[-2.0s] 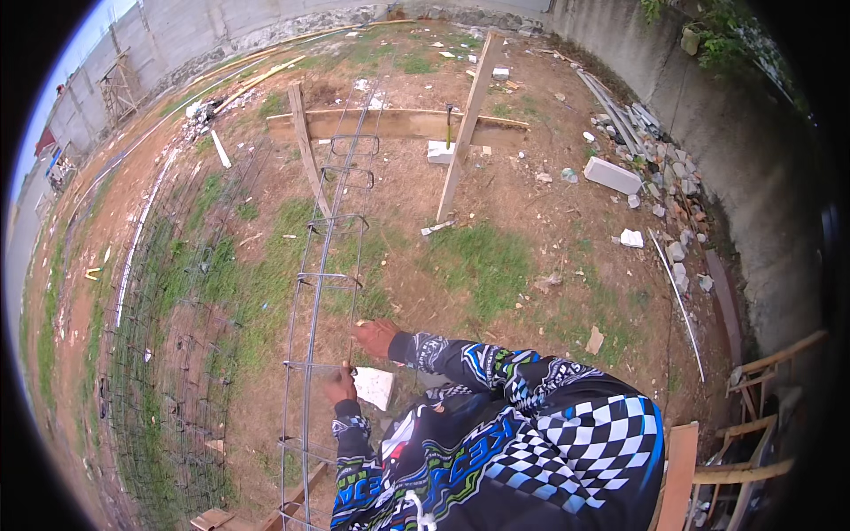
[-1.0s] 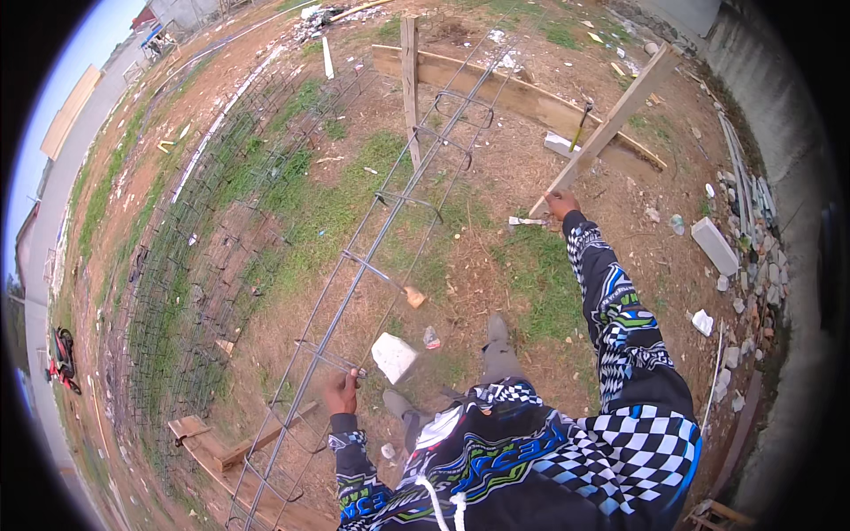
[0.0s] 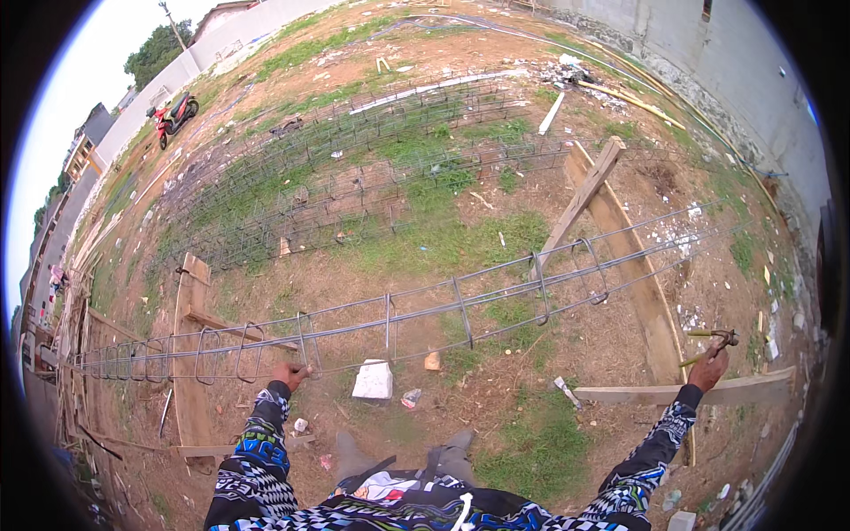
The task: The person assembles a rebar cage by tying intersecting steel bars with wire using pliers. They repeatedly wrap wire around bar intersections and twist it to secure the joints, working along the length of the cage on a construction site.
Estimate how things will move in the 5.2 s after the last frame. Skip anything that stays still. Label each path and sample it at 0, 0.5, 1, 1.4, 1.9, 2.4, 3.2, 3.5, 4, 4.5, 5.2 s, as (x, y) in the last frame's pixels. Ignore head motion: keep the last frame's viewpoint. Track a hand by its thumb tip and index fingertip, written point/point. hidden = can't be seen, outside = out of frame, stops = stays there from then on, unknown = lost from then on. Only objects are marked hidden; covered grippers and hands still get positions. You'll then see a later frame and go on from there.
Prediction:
pliers with yellow-green handles: (709, 345) (407, 395) (315, 391) (320, 391) (323, 397) (317, 395) (306, 403) (320, 395) (329, 396) (328, 409) (319, 404)
left hand: (310, 370)/(306, 376) (328, 368)/(327, 375) (339, 367)/(340, 373) (347, 366)/(349, 372) (344, 367)/(343, 375) (336, 370)/(339, 374) (332, 369)/(334, 374) (334, 369)/(336, 373) (336, 369)/(339, 374) (336, 369)/(337, 375) (347, 377)/(362, 380)
right hand: (716, 345)/(717, 345) (447, 397)/(444, 375) (362, 409)/(361, 390) (364, 406)/(363, 387) (369, 409)/(367, 393) (353, 404)/(369, 402) (340, 419)/(354, 412) (361, 411)/(369, 390) (377, 427)/(377, 396) (362, 435)/(373, 440) (371, 440)/(376, 424)

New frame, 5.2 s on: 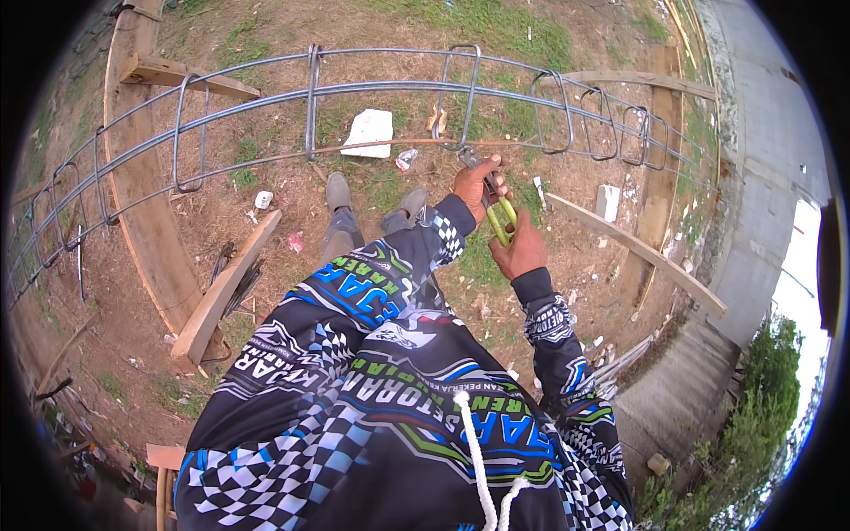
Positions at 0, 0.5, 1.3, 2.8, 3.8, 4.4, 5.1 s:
left hand: (494, 157)/(506, 163) (494, 158)/(494, 178) (490, 150)/(488, 171) (497, 150)/(504, 166) (472, 165)/(502, 173) (450, 114)/(429, 110) (450, 110)/(422, 121)
right hand: (500, 237)/(509, 219) (484, 241)/(495, 233) (475, 239)/(489, 231) (497, 238)/(499, 229) (519, 244)/(478, 233) (480, 217)/(482, 216) (474, 206)/(473, 200)

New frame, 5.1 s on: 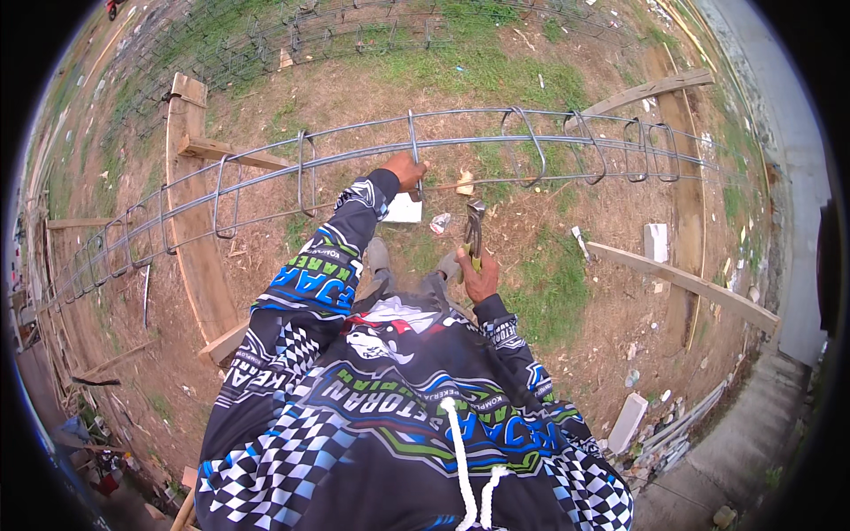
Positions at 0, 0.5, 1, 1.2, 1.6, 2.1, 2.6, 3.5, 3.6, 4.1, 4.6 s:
pliers with yellow-green handles: (474, 236) (506, 168) (476, 184) (491, 193) hidden hidden hidden hidden hidden hidden hidden
thin tie wire: hidden hidden (464, 167) (498, 151) (550, 217) (558, 224) (517, 224) (590, 193) (595, 178) (577, 169) (580, 170)
left hand: (429, 166)/(410, 180) (380, 170)/(378, 173) (455, 167)/(463, 167) (500, 150)/(501, 152) (509, 163)/(506, 157) (534, 178)/(515, 179) (528, 182)/(518, 182) (517, 166)/(506, 170) (512, 166)/(503, 170) (508, 167)/(497, 174) (502, 164)/(491, 171)
right hand: (458, 249)/(461, 245) (497, 161)/(501, 156) (468, 193)/(453, 196) (498, 184)/(484, 183) (550, 220)/(543, 223) (543, 245)/(535, 244) (515, 243)/(509, 243) (582, 199)/(578, 202) (595, 183)/(592, 184) (579, 169)/(579, 172) (580, 169)/(579, 169)

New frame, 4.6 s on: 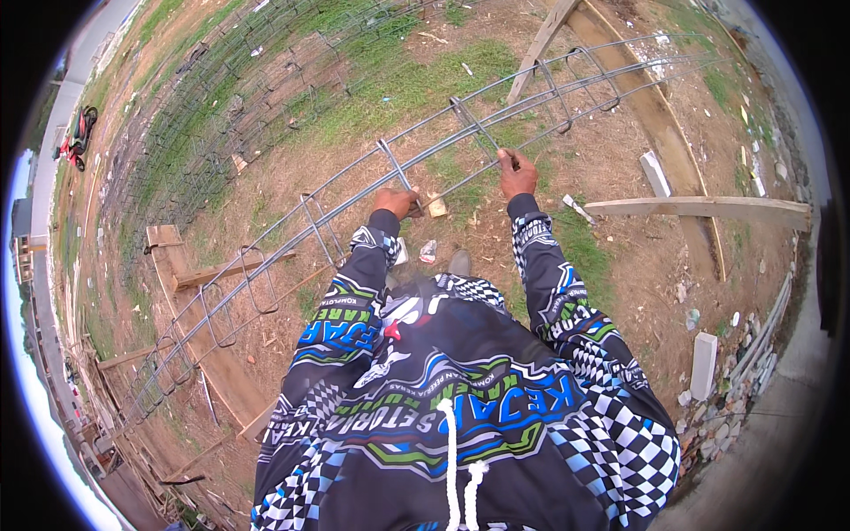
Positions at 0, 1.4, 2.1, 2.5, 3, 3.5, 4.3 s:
thin tie wire: (502, 154) (508, 195) (435, 212) (431, 205) (429, 204) (430, 195) (443, 206)
left hand: (418, 191)/(414, 202) (431, 191)/(417, 204) (429, 190)/(399, 189) (430, 190)/(407, 195) (429, 190)/(412, 202) (431, 189)/(422, 204) (441, 208)/(428, 212)
right hand: (500, 153)/(502, 153) (519, 201)/(512, 198) (442, 225)/(435, 227) (439, 216)/(428, 217) (439, 218)/(430, 217) (442, 186)/(443, 179) (455, 228)/(445, 203)

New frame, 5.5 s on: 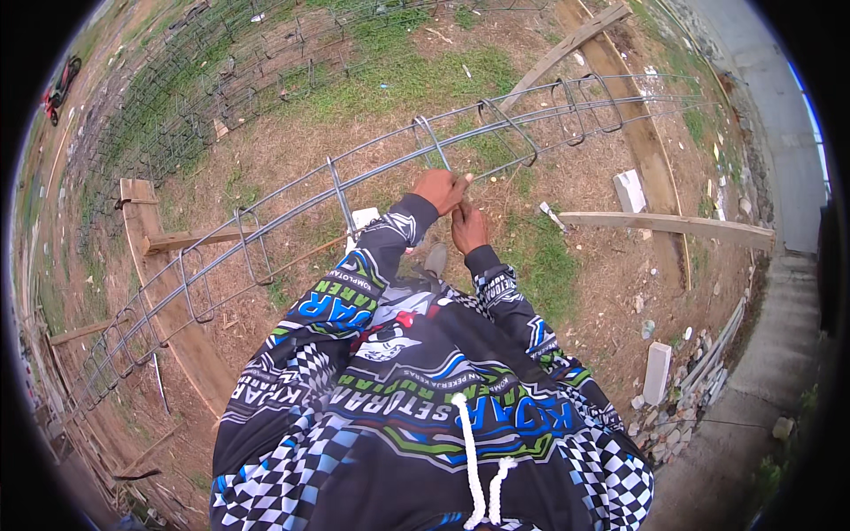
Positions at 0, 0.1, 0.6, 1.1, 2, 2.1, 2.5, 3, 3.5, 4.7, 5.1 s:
pliers with yellow-green handles: hidden (459, 201) hidden hidden (444, 214) (478, 211) (563, 186) (510, 190) (500, 183) (485, 231) (487, 217)
left hand: (466, 184)/(449, 195) (450, 159)/(434, 172) (457, 178)/(445, 184) (459, 178)/(446, 188) (462, 180)/(449, 187) (463, 178)/(451, 186) (464, 174)/(457, 183) (460, 167)/(457, 175) (465, 163)/(461, 176) (464, 178)/(454, 186) (463, 173)/(452, 181)
right hand: (455, 207)/(454, 196) (455, 203)/(455, 192) (444, 204)/(448, 203) (454, 205)/(453, 216) (448, 224)/(456, 207) (503, 210)/(509, 192) (551, 188)/(548, 171) (517, 206)/(494, 178) (512, 192)/(502, 184) (474, 236)/(477, 236) (488, 231)/(499, 205)

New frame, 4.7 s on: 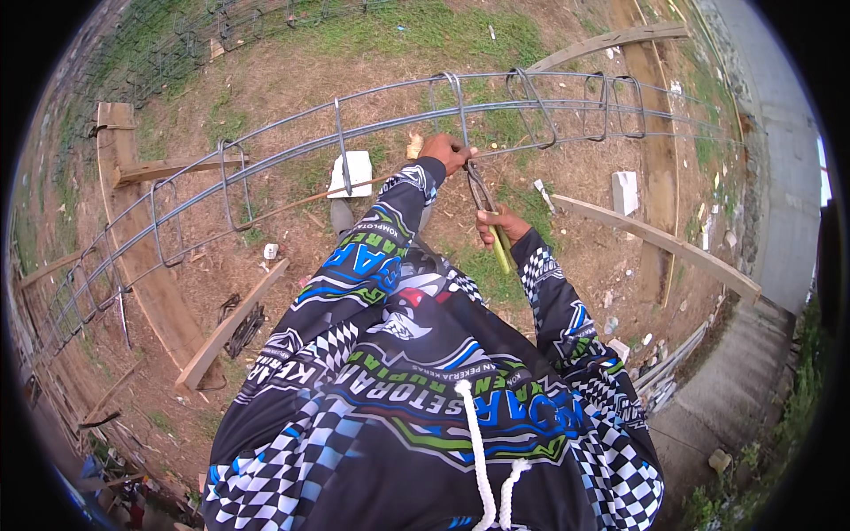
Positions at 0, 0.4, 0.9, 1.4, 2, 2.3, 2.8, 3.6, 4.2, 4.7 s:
pliers with yellow-green handles: (487, 212) (490, 198) (494, 204) (509, 174) (497, 195) (486, 211) (494, 195) (485, 200) (483, 200) (489, 225)
left hand: (478, 153)/(463, 158) (477, 147)/(462, 152) (474, 150)/(461, 155) (472, 147)/(457, 153) (472, 147)/(459, 154) (474, 148)/(461, 155) (471, 149)/(459, 155) (463, 141)/(447, 154) (469, 155)/(450, 141) (455, 159)/(462, 169)
right hand: (475, 216)/(477, 215) (489, 212)/(505, 188) (487, 216)/(491, 216) (522, 189)/(526, 162) (500, 214)/(519, 195) (489, 217)/(486, 225) (496, 209)/(510, 199) (482, 212)/(481, 217) (481, 205)/(475, 218) (487, 239)/(480, 210)

